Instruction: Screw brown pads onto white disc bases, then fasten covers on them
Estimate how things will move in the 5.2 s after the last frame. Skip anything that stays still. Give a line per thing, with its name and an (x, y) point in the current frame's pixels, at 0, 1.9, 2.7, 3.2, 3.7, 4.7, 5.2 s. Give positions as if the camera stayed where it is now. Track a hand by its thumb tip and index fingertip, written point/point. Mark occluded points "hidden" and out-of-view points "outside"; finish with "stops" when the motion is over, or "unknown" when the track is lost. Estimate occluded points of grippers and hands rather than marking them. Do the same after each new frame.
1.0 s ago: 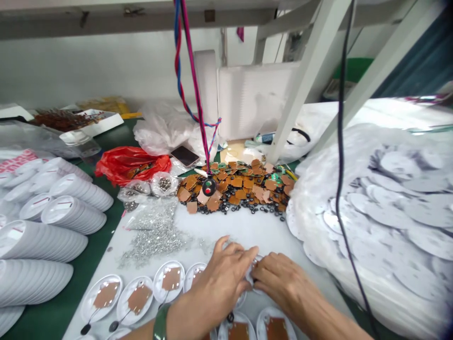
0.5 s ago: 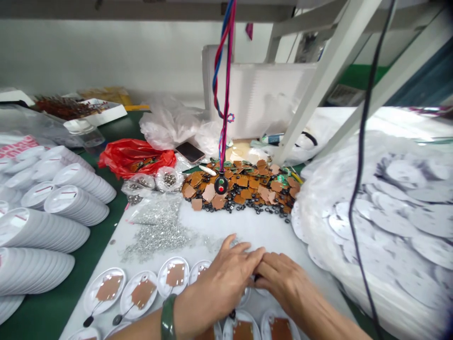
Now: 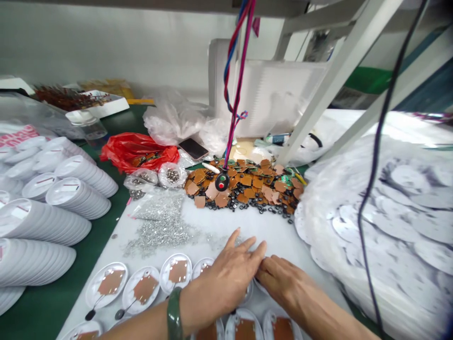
white disc base with brown pad and wired ring: (244, 329) hidden hidden hidden (246, 339) outside outside
left hand: (244, 273)/(266, 247) outside/(287, 296) (267, 339)/(281, 291) outside/(269, 307) outside/(245, 308) outside/(247, 313) (226, 337)/(247, 310)

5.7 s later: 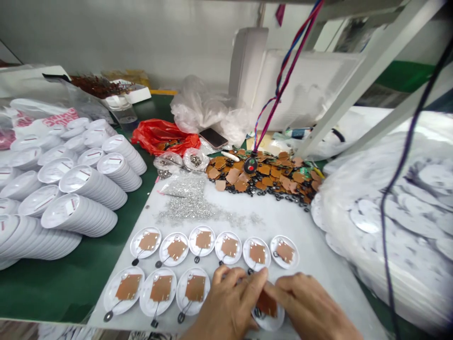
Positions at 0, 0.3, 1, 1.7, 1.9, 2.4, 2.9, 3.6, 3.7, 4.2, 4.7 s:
left hand: (249, 303)/(263, 270) (230, 263)/(254, 234) (243, 263)/(259, 237) (233, 260)/(258, 234) (210, 251)/(244, 225) (216, 253)/(234, 230) (217, 252)/(234, 233) (204, 287)/(232, 258) (209, 302)/(230, 271) (226, 303)/(230, 271) (232, 304)/(234, 268)
right hand: (279, 308)/(262, 292) (250, 271)/(252, 280) (257, 257)/(250, 264) (260, 271)/(248, 267) (268, 263)/(249, 261) (224, 249)/(223, 256) (228, 249)/(224, 260) (233, 300)/(221, 308) unknown

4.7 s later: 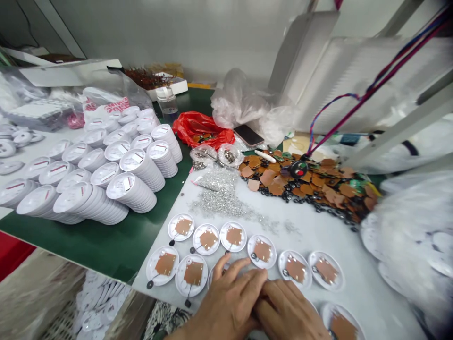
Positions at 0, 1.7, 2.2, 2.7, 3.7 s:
white disc base with brown pad and wired ring: (259, 302) (265, 299) (265, 296) (262, 294) (255, 290)
left hand: (262, 307)/(269, 273) (260, 313)/(272, 269) (257, 306)/(272, 267) (248, 293)/(261, 254) (216, 238)/(240, 222)

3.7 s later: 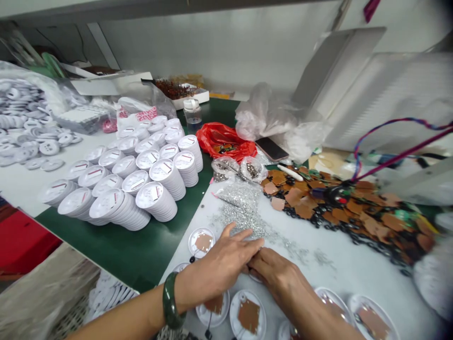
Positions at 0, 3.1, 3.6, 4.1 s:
left hand: (237, 258)/(265, 245) (239, 331)/(252, 284) (236, 320)/(252, 281) (243, 333)/(254, 284)

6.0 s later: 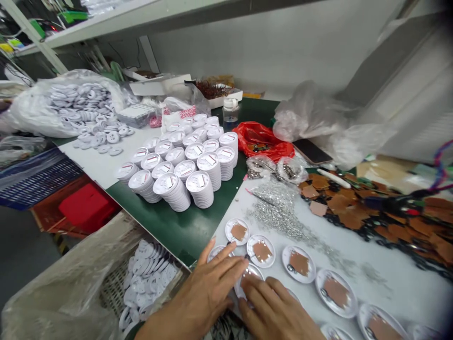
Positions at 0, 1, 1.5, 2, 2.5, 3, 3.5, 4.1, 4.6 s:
white disc base with brown pad and wired ring: (249, 282) (246, 291) (247, 290) (249, 287) stops
left hand: (221, 287)/(248, 263) (237, 288)/(253, 262) (231, 287)/(252, 262) (235, 290)/(252, 259) (229, 251)/(253, 231) (245, 248)/(258, 235) (241, 246)/(258, 233) (228, 243)/(253, 226) (222, 235)/(235, 212)
right hand: (254, 303)/(246, 312) (248, 285)/(236, 283) (240, 287)/(236, 291) unknown

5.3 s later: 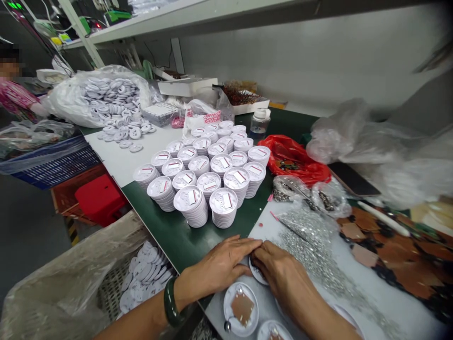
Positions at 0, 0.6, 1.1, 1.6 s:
left hand: (250, 272)/(264, 243) (246, 272)/(263, 243) (240, 262)/(265, 244) (198, 332)/(228, 281)
right hand: (262, 259)/(252, 262) (263, 267)/(252, 269) (266, 285)/(252, 273) (234, 324)/(227, 336)

